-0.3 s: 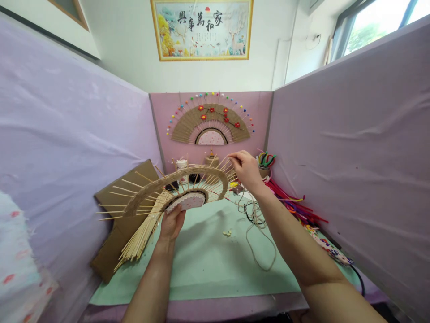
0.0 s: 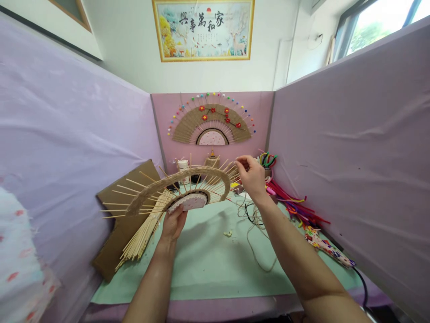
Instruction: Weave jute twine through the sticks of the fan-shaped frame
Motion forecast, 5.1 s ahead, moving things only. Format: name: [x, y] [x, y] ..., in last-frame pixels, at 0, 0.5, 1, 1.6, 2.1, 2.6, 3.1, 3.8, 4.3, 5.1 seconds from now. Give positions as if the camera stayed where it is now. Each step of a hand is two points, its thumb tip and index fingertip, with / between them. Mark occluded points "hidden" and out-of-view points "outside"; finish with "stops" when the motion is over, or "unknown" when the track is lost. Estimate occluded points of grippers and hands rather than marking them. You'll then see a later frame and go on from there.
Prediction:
fan-shaped stick frame with narrow woven jute band: [181, 186] [185, 188] [197, 188] [204, 195] [208, 201] [203, 199] [204, 199] [209, 199] stops
loose strand of jute twine: [253, 224] [248, 227] [254, 217] [256, 213] [256, 213] [259, 215] [260, 215] [256, 227] [253, 229] [253, 230]
left hand: [183, 203]/[178, 197] [183, 203]/[179, 197] [191, 204]/[190, 200] [201, 213]/[197, 228] [204, 193]/[209, 185] [221, 185]/[222, 170] [223, 184]/[227, 167] [223, 185]/[228, 172] [225, 186]/[233, 175] [235, 188]/[233, 187]
right hand: [238, 162]/[236, 161] [225, 183]/[225, 186] [230, 183]/[230, 180] [232, 186]/[231, 185] [229, 189]/[227, 189] [231, 189]/[229, 188] [232, 189]/[230, 188] [245, 173]/[240, 174] [243, 196]/[241, 198] [250, 192]/[248, 195]

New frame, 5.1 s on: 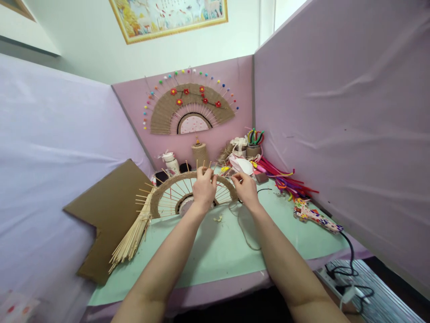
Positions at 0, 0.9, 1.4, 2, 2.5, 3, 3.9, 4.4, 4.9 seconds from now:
fan-shaped stick frame with narrow woven jute band: [191, 190] [190, 189] [191, 188] [192, 188] [192, 188] [192, 189] [196, 182] [191, 187] [190, 186]
left hand: [216, 175]/[214, 175] [216, 175]/[214, 173] [216, 181]/[217, 171] [222, 176]/[222, 170] [222, 176]/[222, 171] [223, 176]/[222, 170] [231, 182]/[235, 171] [227, 180]/[231, 178] [229, 176]/[226, 173]
right hand: [232, 177]/[231, 179] [234, 182]/[229, 182] [233, 185]/[229, 183] [238, 182]/[238, 183] [247, 176]/[245, 176] [244, 188]/[241, 189] [239, 194]/[237, 195] [238, 194]/[236, 194] [242, 185]/[243, 189]

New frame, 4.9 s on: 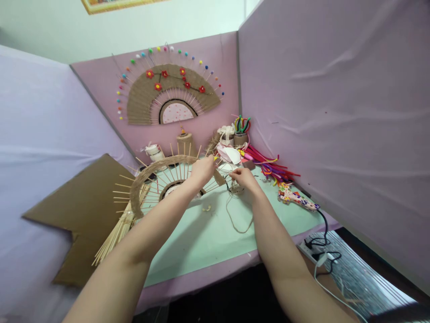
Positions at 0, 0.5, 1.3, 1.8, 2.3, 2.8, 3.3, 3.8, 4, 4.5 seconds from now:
left hand: [215, 166]/[212, 164] [216, 166]/[212, 163] [212, 161]/[208, 158] [211, 161]/[207, 159] [217, 172]/[214, 169] stops
right hand: [229, 174]/[230, 178] [234, 169]/[233, 170] [236, 168]/[235, 169] [224, 187]/[223, 188] [225, 188]/[224, 190] [235, 179]/[232, 177] [238, 180]/[236, 175] [239, 180]/[236, 176] [236, 177]/[234, 174] [232, 181]/[232, 177]

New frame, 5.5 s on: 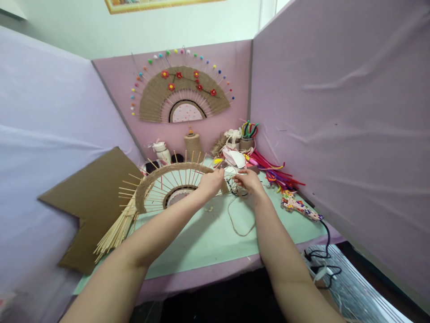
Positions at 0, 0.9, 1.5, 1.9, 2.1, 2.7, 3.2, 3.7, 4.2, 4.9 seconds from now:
fan-shaped stick frame with narrow woven jute band: [179, 184] [177, 185] [177, 183] [183, 162] [188, 155] [173, 155] [182, 161] [180, 168] [153, 169] [191, 198]
loose strand of jute twine: [231, 201] [231, 201] [240, 202] [229, 198] [228, 206] [227, 202] [224, 205] [225, 208] [225, 208] [229, 209]
left hand: [221, 177]/[220, 175] [219, 177]/[221, 176] [223, 176]/[220, 173] [210, 133]/[206, 137] [199, 119]/[197, 126] [194, 124]/[193, 131] [207, 139]/[206, 145] [200, 199]/[197, 203] [185, 182]/[186, 177] [179, 203]/[182, 198]
right hand: [234, 177]/[238, 172] [235, 173]/[232, 169] [220, 191]/[216, 192] [222, 184]/[217, 186] [219, 182]/[218, 179] [225, 146]/[224, 150] [224, 159]/[221, 156] [231, 161]/[229, 160] [221, 172]/[211, 179] [224, 197]/[226, 201]

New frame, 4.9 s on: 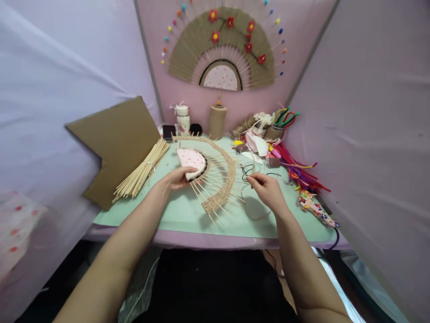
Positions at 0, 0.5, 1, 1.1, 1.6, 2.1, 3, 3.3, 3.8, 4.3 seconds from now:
fan-shaped stick frame with narrow woven jute band: [209, 170] [202, 181] [202, 180] [203, 181] [204, 181] [204, 180] [205, 186] stops
loose strand of jute twine: [250, 190] [253, 183] [251, 181] [251, 180] [253, 181] [254, 180] [253, 192] stops
left hand: [197, 171]/[200, 167] [185, 184]/[178, 172] [207, 218]/[209, 208] [208, 218]/[209, 206] [209, 216]/[213, 204] [216, 211]/[213, 213] [217, 227]/[221, 218] [212, 228]/[219, 222] [211, 232]/[217, 225] [212, 226]/[215, 219]
right hand: [247, 178]/[246, 182] [234, 195]/[232, 199] [235, 193]/[234, 196] [235, 193]/[234, 196] [236, 194]/[235, 197] [238, 197]/[238, 199] [242, 219]/[244, 223] [241, 232]/[243, 236] [235, 224]/[238, 230] [231, 211]/[232, 216]

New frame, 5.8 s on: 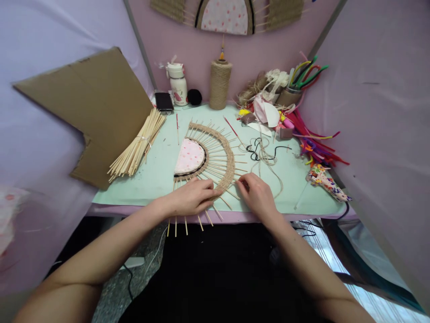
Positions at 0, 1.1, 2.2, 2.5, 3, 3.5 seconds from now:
left hand: [213, 201]/[223, 195] [224, 188]/[229, 192] [217, 195]/[224, 202] [213, 194]/[221, 195] [225, 190]/[230, 189] [222, 193]/[229, 184]
right hand: [239, 181]/[239, 185] [248, 194]/[249, 197] [240, 194]/[242, 200] [232, 187]/[235, 189] [240, 189]/[242, 191] [247, 200]/[246, 204]

